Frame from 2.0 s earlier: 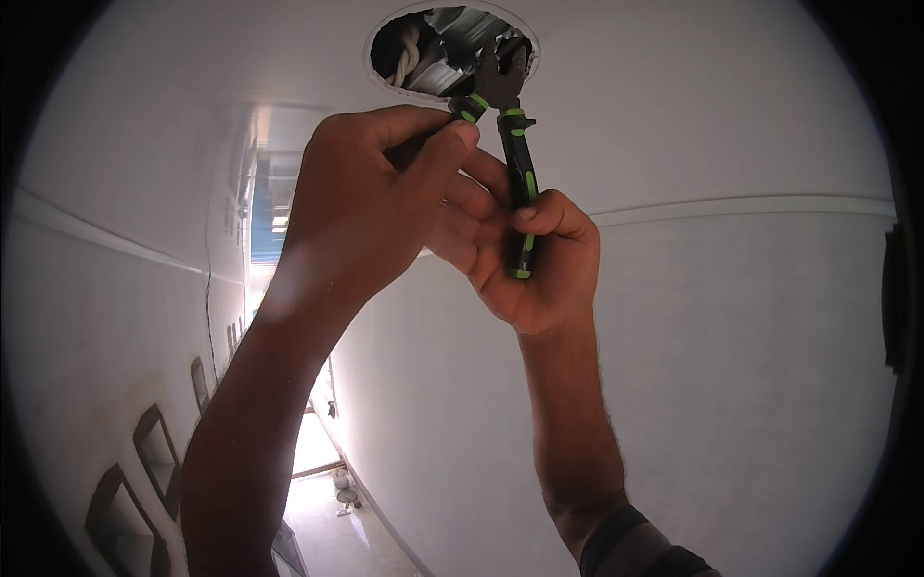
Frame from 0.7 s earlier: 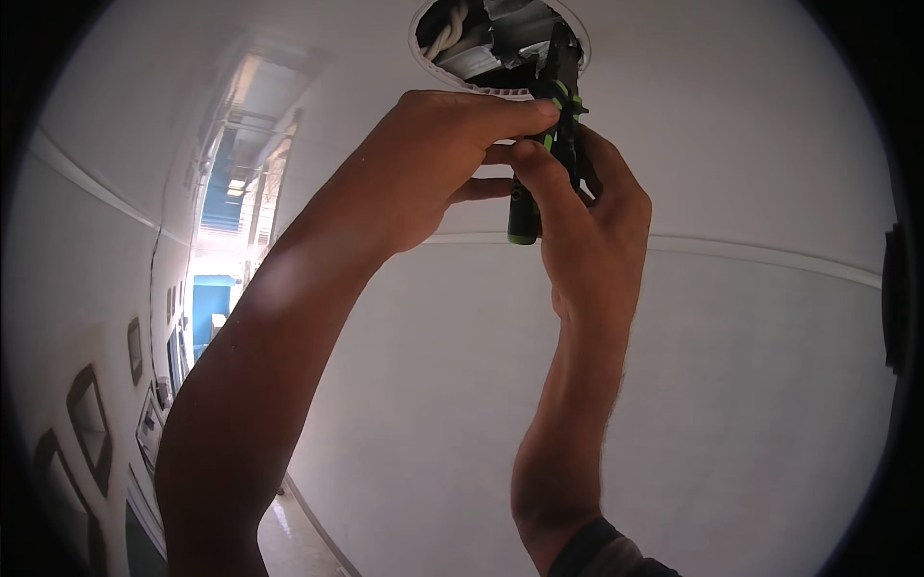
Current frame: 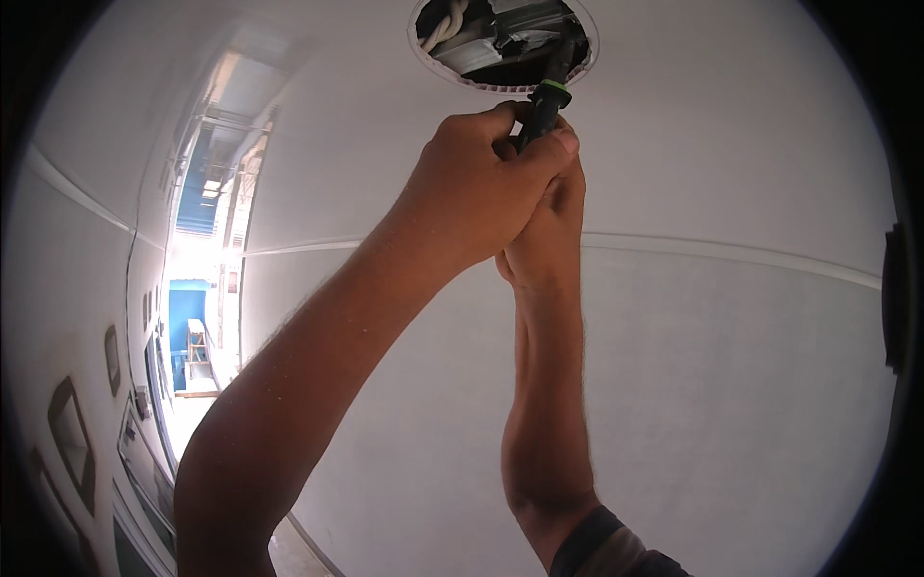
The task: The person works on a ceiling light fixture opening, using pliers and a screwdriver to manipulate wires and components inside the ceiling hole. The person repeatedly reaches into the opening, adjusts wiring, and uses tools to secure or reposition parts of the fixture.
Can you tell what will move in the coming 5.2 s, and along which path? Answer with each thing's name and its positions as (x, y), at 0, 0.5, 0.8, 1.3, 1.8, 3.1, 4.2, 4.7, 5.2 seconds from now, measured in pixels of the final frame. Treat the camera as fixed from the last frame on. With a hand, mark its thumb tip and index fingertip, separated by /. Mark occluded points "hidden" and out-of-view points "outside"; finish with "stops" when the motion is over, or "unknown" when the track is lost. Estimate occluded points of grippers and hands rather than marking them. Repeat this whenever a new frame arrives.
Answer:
black and green pliers: (544, 108) (598, 71) (684, 50) (704, 35) (710, 32) (670, 82) (681, 61) (691, 70) (675, 71)
left hand: (567, 145)/(540, 169) (624, 115)/(576, 142) (689, 46)/(649, 80) (702, 5)/(652, 45) outside/(652, 36) (722, 170)/(638, 126) (674, 37)/(641, 87) (744, 209)/(662, 97) (708, 163)/(645, 104)
right hand: (482, 144)/(509, 115) (566, 101)/(563, 75) (696, 99)/(648, 69) (731, 95)/(673, 71) (724, 71)/(691, 54) (664, 130)/(660, 128) (683, 120)/(662, 86) (689, 82)/(652, 101) (681, 71)/(624, 99)

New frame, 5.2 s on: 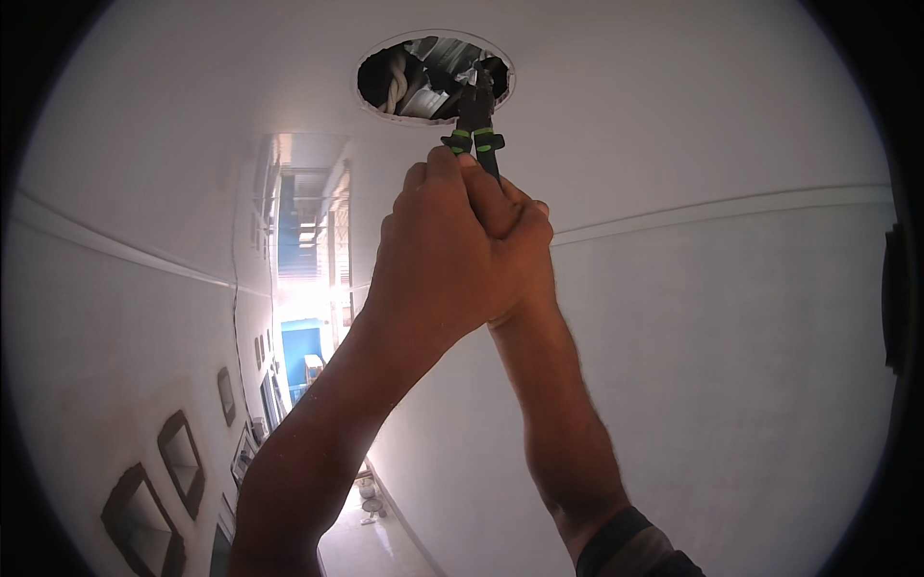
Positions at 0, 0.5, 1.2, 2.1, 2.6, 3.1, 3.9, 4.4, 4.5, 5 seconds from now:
black and green pliers: (475, 146) (480, 115) (526, 219) (545, 163) (552, 183) (513, 137) (511, 162) (525, 174) (531, 160) (532, 175)
left hand: (532, 215)/(465, 190) (566, 190)/(473, 167) (528, 360)/(485, 276) (453, 518)/(441, 497) (456, 552)/(447, 535) (453, 570)/(443, 555) (510, 564)/(505, 548) outside/(487, 565) outside/(488, 568) (507, 566)/(502, 550)
right hand: (455, 160)/(443, 199) (427, 186)/(436, 143) (524, 238)/(514, 262) (551, 166)/(536, 192) (535, 192)/(525, 219) (493, 141)/(482, 152) (486, 177)/(464, 188) (520, 184)/(519, 221) (530, 169)/(531, 205) (528, 185)/(530, 218)

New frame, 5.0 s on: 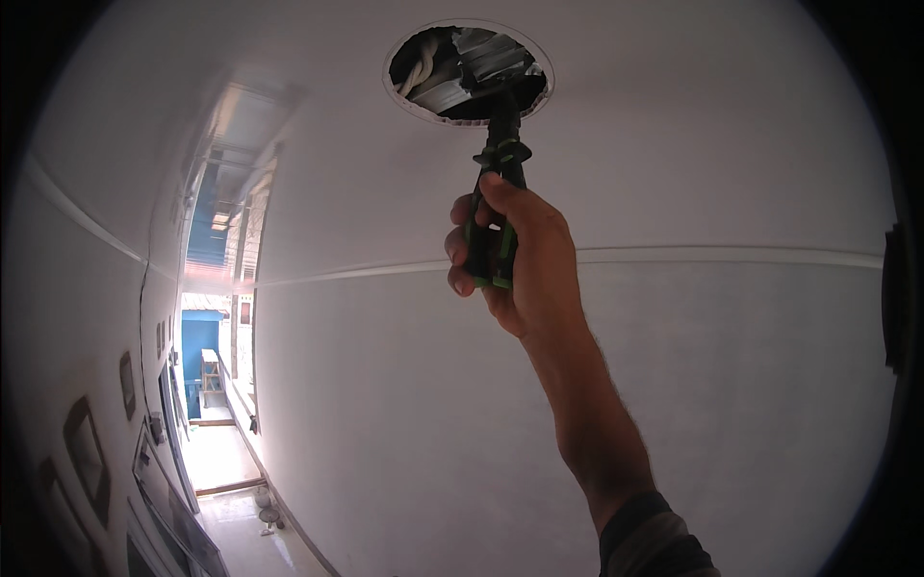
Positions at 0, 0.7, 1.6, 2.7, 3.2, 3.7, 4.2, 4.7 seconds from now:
black and green pliers: (501, 160) (462, 211) (606, 75) (580, 179) (569, 147) (581, 140) (640, 83) (600, 105)
left hand: outside outside (662, 129)/(554, 98) (550, 327)/(482, 235) (489, 396)/(449, 287) (473, 384)/(438, 279) (494, 384)/(467, 278) (456, 398)/(442, 282)
right hand: (494, 170)/(488, 210) (457, 240)/(487, 292) (606, 101)/(603, 130) (593, 221)/(613, 259) (574, 180)/(595, 228) (593, 170)/(616, 212) (625, 101)/(637, 147) (591, 137)/(613, 188)

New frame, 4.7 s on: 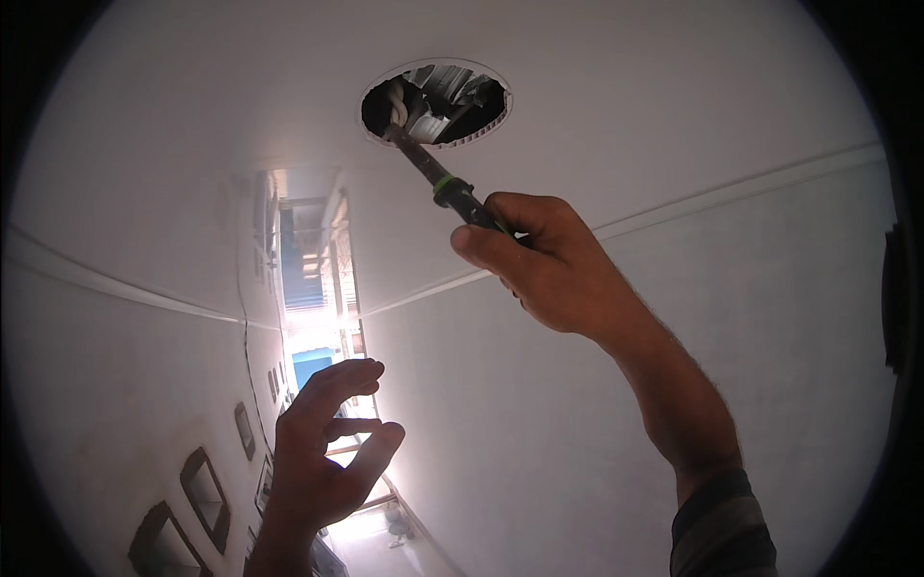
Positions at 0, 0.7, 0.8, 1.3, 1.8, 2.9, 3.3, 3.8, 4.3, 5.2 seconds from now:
black and green pliers: (459, 196) (455, 192) (442, 228) (516, 142) (506, 159) (512, 147) (507, 162) (468, 237) (533, 136) (486, 234)
left hand: (396, 433)/(378, 370) (394, 445)/(379, 386) (395, 449)/(380, 391) (405, 465)/(391, 415) (406, 461)/(394, 415) (429, 464)/(418, 421) (435, 467)/(423, 421) (432, 475)/(423, 431) (428, 474)/(420, 434) (436, 474)/(428, 435)
right hand: (454, 235)/(494, 264) (453, 227)/(501, 256) (452, 257)/(503, 274) (530, 184)/(556, 199) (510, 198)/(554, 215) (514, 185)/(555, 209) (506, 202)/(550, 227) (470, 259)/(520, 284) (526, 155)/(557, 195) (477, 260)/(519, 293)

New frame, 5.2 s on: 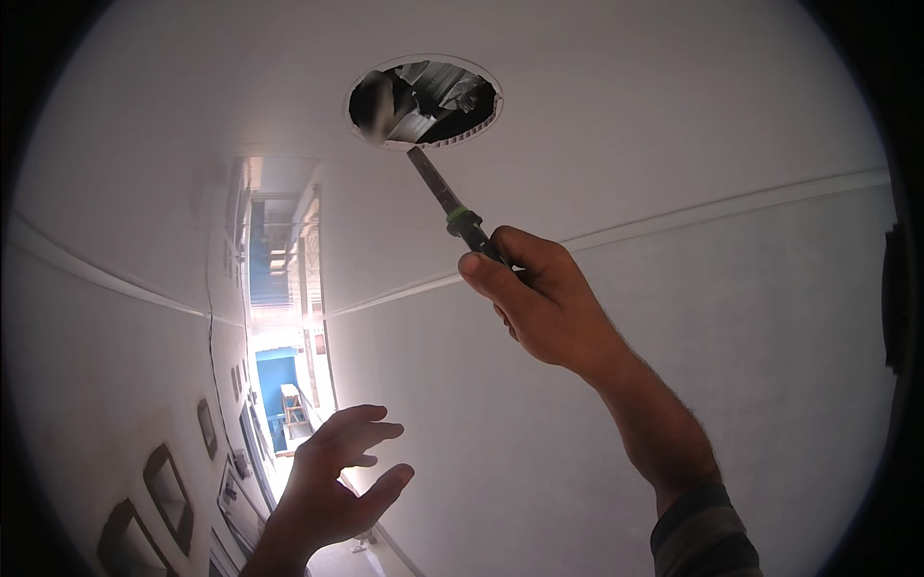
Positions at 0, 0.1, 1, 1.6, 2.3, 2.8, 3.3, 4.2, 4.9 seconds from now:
black and green pliers: (469, 229) (476, 240) (470, 206) (477, 174) (483, 157) (486, 153) (474, 178) (466, 160) (473, 190)
left hand: (409, 475)/(400, 434) (418, 481)/(408, 440) (476, 271)/(440, 230) (448, 245)/(455, 210) (534, 230)/(484, 192) (550, 219)/(487, 205) (498, 215)/(426, 187) (443, 225)/(440, 175) (468, 258)/(451, 222)
right hand: (459, 254)/(499, 291) (468, 263)/(506, 298) (468, 250)/(447, 250) (501, 212)/(441, 205) (454, 176)/(431, 198) (451, 185)/(438, 199) (469, 197)/(427, 216) (466, 175)/(425, 202) (464, 215)/(445, 245)

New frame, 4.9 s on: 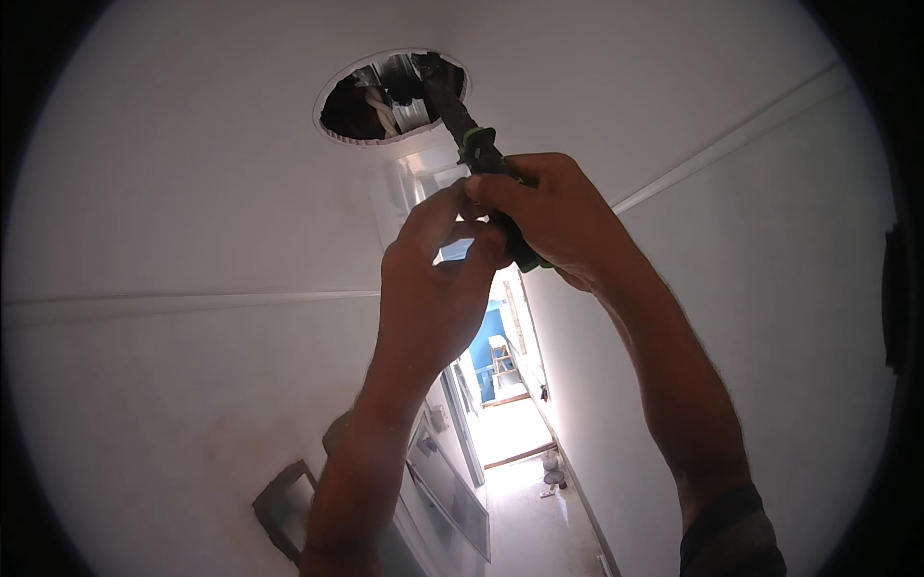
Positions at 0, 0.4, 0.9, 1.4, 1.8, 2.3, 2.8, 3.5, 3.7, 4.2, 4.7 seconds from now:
black and green pliers: (482, 154) (577, 538) (519, 500) (446, 444) (400, 190) (401, 164) (408, 156) (426, 164) (421, 162) (414, 175) (435, 181)
left hand: (493, 226)/(480, 191) outside/(488, 576) outside outside outside outside outside outside (382, 512)/(377, 498) (359, 249)/(372, 223) (414, 236)/(404, 209)
right hand: (476, 184)/(480, 215) (580, 551)/(569, 540) outside (458, 483)/(439, 451) (406, 252)/(376, 236) (400, 212)/(375, 218) (391, 178)/(395, 228) (419, 168)/(434, 216) (427, 154)/(444, 208) (420, 183)/(396, 224) (427, 248)/(439, 239)

